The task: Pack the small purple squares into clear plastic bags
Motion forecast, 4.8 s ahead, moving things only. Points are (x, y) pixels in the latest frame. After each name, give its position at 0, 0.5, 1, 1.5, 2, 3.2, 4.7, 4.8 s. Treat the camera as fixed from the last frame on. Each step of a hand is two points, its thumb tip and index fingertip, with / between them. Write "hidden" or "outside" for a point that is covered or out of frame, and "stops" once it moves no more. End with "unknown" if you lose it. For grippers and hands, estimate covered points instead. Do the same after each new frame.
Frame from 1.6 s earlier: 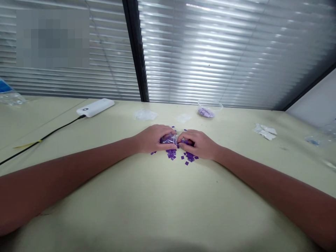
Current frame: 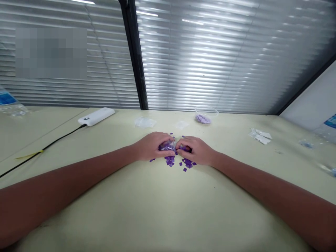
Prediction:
left hand: (176, 155)/(175, 146) (175, 155)/(175, 145) (176, 155)/(175, 145) (175, 155)/(175, 145) (176, 155)/(175, 145) (175, 153)/(175, 145) (174, 147)/(172, 145) (174, 148)/(172, 146)
right hand: (179, 151)/(178, 151) (179, 151)/(177, 151) (179, 152)/(177, 151) (179, 152)/(178, 151) (179, 151)/(177, 151) (179, 151)/(178, 152) (175, 154)/(179, 152) (173, 157)/(179, 154)

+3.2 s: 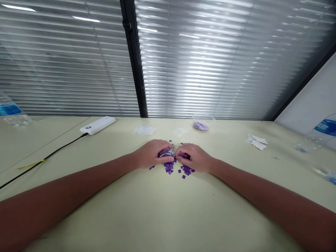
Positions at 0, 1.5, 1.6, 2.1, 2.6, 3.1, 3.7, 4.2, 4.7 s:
right hand: (178, 158)/(177, 159) (174, 161)/(178, 159) (173, 165)/(179, 161) (174, 160)/(177, 161) (177, 154)/(175, 155) (175, 157)/(178, 157) (173, 167)/(176, 161) (176, 157)/(174, 158) (177, 154)/(174, 155)

